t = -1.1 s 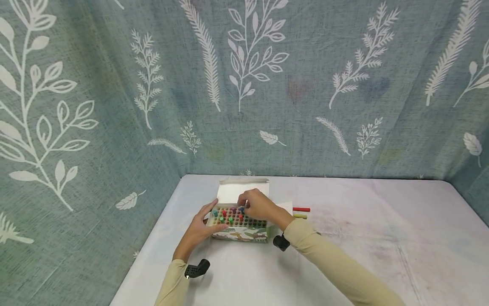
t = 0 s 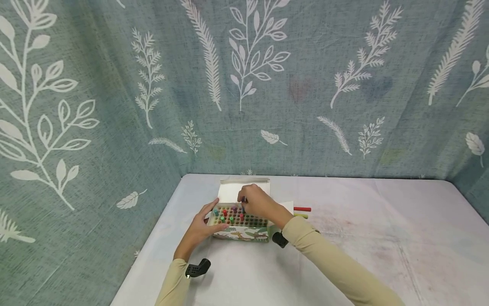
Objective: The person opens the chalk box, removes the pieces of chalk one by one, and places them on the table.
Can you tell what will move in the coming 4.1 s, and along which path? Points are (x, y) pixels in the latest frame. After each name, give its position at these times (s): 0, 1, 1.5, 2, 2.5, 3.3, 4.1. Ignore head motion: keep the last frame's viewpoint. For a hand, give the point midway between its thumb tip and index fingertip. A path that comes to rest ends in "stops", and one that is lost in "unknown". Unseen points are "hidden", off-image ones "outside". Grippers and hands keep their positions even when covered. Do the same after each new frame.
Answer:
blue chalk stick: (243, 208) (264, 198) (279, 199) (298, 206) (307, 213) (303, 225) (297, 229)
right hand: (231, 202) (257, 191) (275, 194) (296, 202) (308, 211) (300, 224) (296, 229)

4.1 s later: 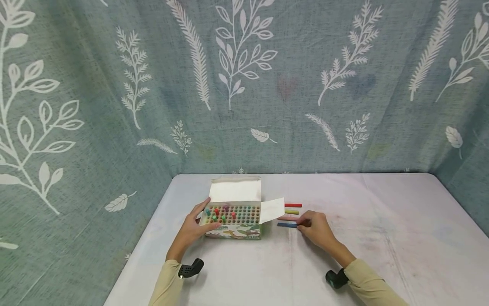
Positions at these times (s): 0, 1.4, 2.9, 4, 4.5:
pinkish-red chalk stick: (233, 216) (233, 216) (233, 215) (247, 200) (268, 203)
right hand: (288, 225) (251, 203) (224, 217) (240, 197) (263, 202)

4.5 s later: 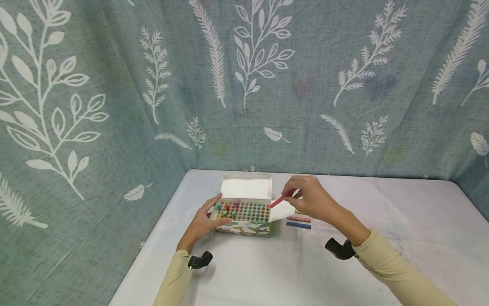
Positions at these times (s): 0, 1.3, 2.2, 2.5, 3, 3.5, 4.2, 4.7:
pinkish-red chalk stick: (279, 201) (301, 226) (297, 233) stops
right hand: (274, 199) (300, 225) (294, 235) (296, 231) (286, 213) (266, 202) (245, 198) (231, 199)

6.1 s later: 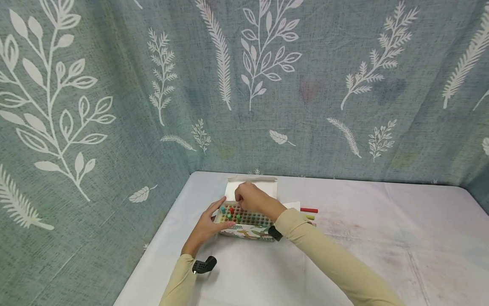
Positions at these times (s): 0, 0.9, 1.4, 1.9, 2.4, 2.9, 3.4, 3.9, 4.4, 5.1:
purple chalk stick: (241, 207) (260, 194) (281, 190) (300, 190) (317, 194) (329, 200) (336, 207) (336, 212) stops
right hand: (232, 203) (254, 189) (276, 185) (296, 186) (314, 191) (327, 197) (334, 204) (335, 210) (331, 207) (297, 196)

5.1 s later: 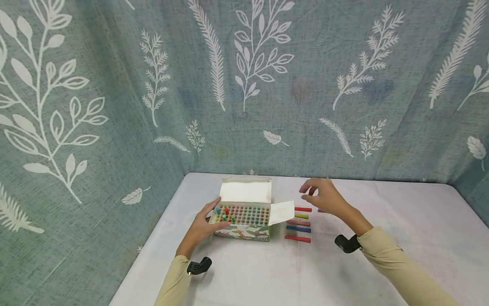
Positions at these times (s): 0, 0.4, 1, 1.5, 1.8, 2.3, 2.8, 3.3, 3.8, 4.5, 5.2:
green chalk stick: (233, 218) (233, 218) (233, 218) (233, 218) (233, 218) (233, 218) (233, 219) (234, 216) (235, 211) (249, 203) (273, 197)
right hand: (291, 195) (273, 195) (254, 199) (239, 203) (232, 207) (223, 216) (223, 219) (221, 215) (223, 206) (239, 197) (267, 192)

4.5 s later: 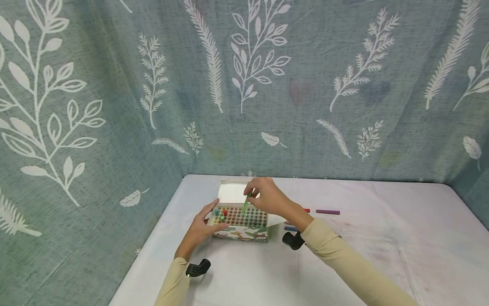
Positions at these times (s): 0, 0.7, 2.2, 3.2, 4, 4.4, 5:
green chalk stick: (246, 205) (270, 199) (318, 205) (329, 218) (329, 219) (328, 220) hidden
right hand: (236, 198) (264, 193) (316, 201) (328, 215) (329, 216) (312, 208) (276, 200)

